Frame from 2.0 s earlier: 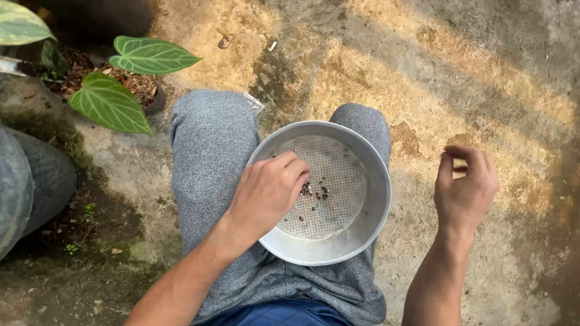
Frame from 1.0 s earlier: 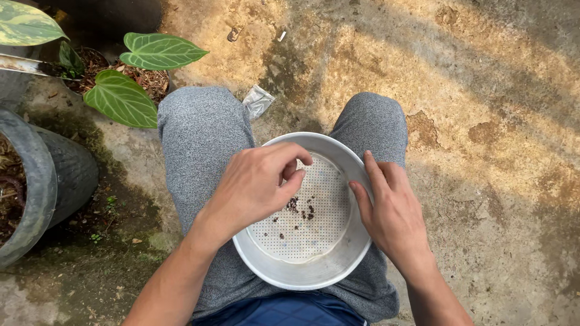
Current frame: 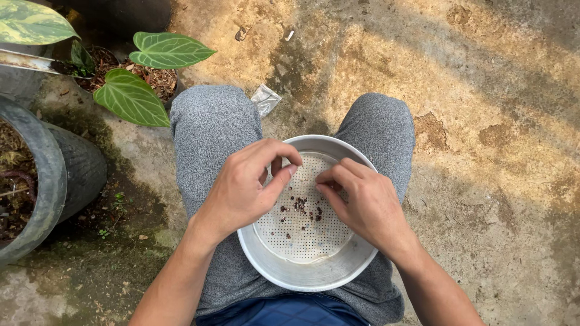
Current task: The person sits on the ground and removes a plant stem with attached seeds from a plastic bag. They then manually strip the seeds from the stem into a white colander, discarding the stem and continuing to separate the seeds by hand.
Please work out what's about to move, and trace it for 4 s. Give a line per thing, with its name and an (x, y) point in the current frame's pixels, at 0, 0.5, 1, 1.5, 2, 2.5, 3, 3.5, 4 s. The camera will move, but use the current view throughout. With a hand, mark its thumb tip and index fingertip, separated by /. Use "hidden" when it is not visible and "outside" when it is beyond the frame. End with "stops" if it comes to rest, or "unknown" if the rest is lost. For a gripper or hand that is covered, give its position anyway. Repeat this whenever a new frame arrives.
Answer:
left hand: (294, 169)/(295, 157) (277, 159)/(282, 152) (281, 171)/(281, 159) (286, 189)/(290, 175) (292, 188)/(295, 176) (291, 181)/(295, 168) (291, 180)/(292, 168) (290, 178)/(292, 167) (280, 180)/(273, 159)
right hand: (319, 189)/(321, 181) (297, 179)/(287, 163) (284, 175)/(292, 164) (314, 187)/(315, 178) (309, 187)/(313, 167) (314, 194)/(316, 176) (319, 199)/(307, 185) (319, 202)/(303, 186) (328, 193)/(313, 179)

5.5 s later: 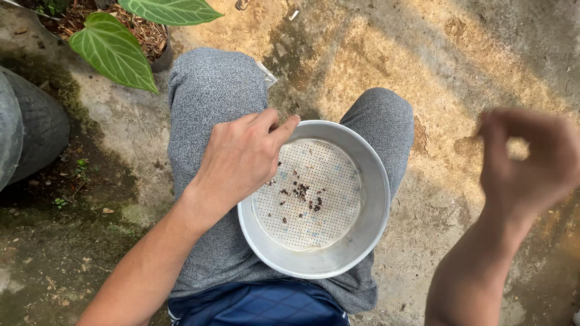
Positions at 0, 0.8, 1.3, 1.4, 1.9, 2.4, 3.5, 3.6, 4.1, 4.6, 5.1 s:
left hand: (272, 143)/(294, 119) (278, 145)/(296, 117) (280, 146)/(294, 120) (279, 146)/(293, 120) (283, 146)/(295, 121) (278, 148)/(294, 120) (329, 184)/(326, 166) (329, 182)/(328, 167) (319, 179)/(324, 173) (321, 181)/(322, 177) (317, 181)/(324, 172)
right hand: (490, 114)/(493, 112) (301, 177)/(295, 167) (301, 172)/(293, 159) (304, 167)/(296, 154) (302, 164)/(299, 153) (310, 162)/(304, 151) (330, 175)/(330, 169) (331, 176)/(334, 169) (331, 183)/(337, 173) (330, 185)/(335, 173) (336, 189)/(337, 177)

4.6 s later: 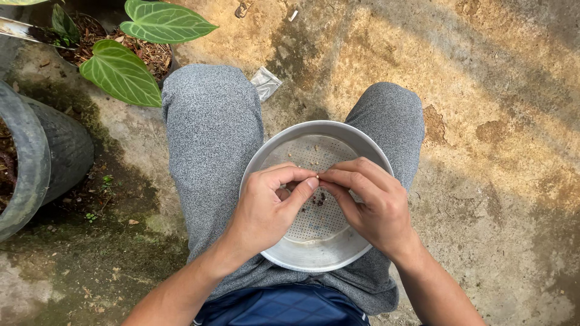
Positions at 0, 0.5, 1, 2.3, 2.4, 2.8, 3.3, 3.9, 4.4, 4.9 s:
white round colander: (317, 196) (317, 196) (317, 196) (319, 196) (318, 195) (306, 199) (306, 190) stops
left hand: (314, 182)/(317, 177) (311, 182)/(319, 172) (302, 178)/(316, 159) (268, 149)/(276, 125) (263, 153)/(274, 124) (264, 151)/(269, 123) (293, 180)/(296, 164) (295, 191)/(306, 172) (300, 187)/(304, 173) (308, 190)/(305, 175)
right hand: (324, 185)/(327, 173) (330, 189)/(329, 177) (509, 247)/(513, 244) (285, 193)/(283, 184) (285, 193)/(282, 184) (275, 191)/(269, 179) (315, 180)/(315, 170) (314, 184)/(320, 171) stops

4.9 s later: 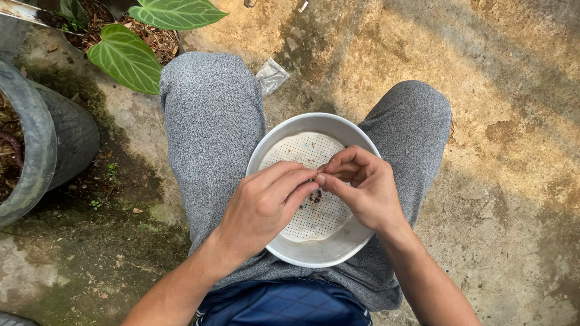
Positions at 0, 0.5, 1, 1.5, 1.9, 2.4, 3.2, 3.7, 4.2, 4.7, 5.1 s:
small dark seed pod: (319, 174) (319, 178) (330, 172) (388, 168) (409, 177) hidden hidden hidden hidden hidden hidden
left hand: (314, 190)/(312, 174) (311, 188)/(311, 176) (306, 185)/(314, 170) (299, 181)/(304, 169) (288, 179)/(295, 166) (286, 174)/(296, 160) (292, 177)/(296, 162) (297, 178)/(298, 165) (305, 178)/(304, 174) (313, 185)/(316, 176) (312, 184)/(317, 178)
right hand: (321, 179)/(328, 168) (324, 179)/(329, 168) (336, 179)/(336, 166) (401, 170)/(404, 161) (417, 177)/(423, 169) (517, 182)/(521, 182) (338, 164)/(339, 157) (335, 176)/(333, 162) (316, 176)/(317, 169) (325, 182)/(325, 176) (322, 189)/(324, 179)

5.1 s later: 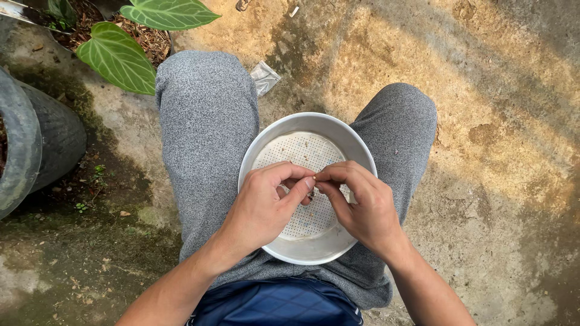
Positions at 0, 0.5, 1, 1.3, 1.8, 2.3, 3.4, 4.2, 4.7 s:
left hand: (311, 182)/(316, 177) (307, 183)/(308, 166) (295, 174)/(304, 158) (289, 172)/(297, 158) (284, 166)/(291, 152) (280, 167)/(287, 152) (285, 167)/(288, 152) (288, 174)/(290, 159) (306, 183)/(308, 167)
right hand: (320, 187)/(323, 177) (324, 187)/(325, 176) (337, 187)/(336, 178) (411, 155)/(412, 147) (396, 158)/(401, 153) (515, 145)/(516, 135) (314, 179)/(297, 167) (311, 177)/(312, 167) (316, 181)/(316, 172)

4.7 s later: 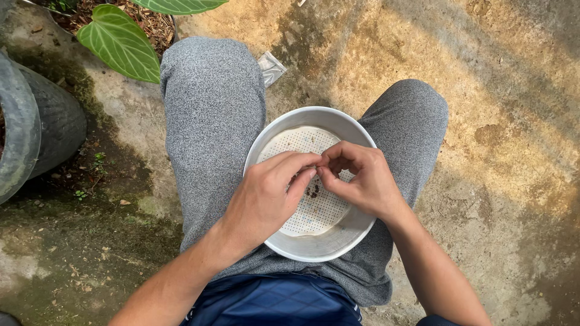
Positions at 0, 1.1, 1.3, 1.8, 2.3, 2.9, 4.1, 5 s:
left hand: (314, 174)/(316, 157) (321, 178)/(323, 163) (318, 170)/(320, 157) (320, 167)/(327, 153) (337, 186)/(342, 170) (300, 166)/(316, 150) (318, 161)/(320, 150) (323, 174)/(326, 170)
right hand: (321, 172)/(322, 163) (329, 180)/(334, 171) (337, 186)/(341, 179) (340, 182)/(341, 174) (342, 184)/(345, 177) (503, 164)/(507, 167) (318, 174)/(327, 168) (331, 175)/(334, 167)

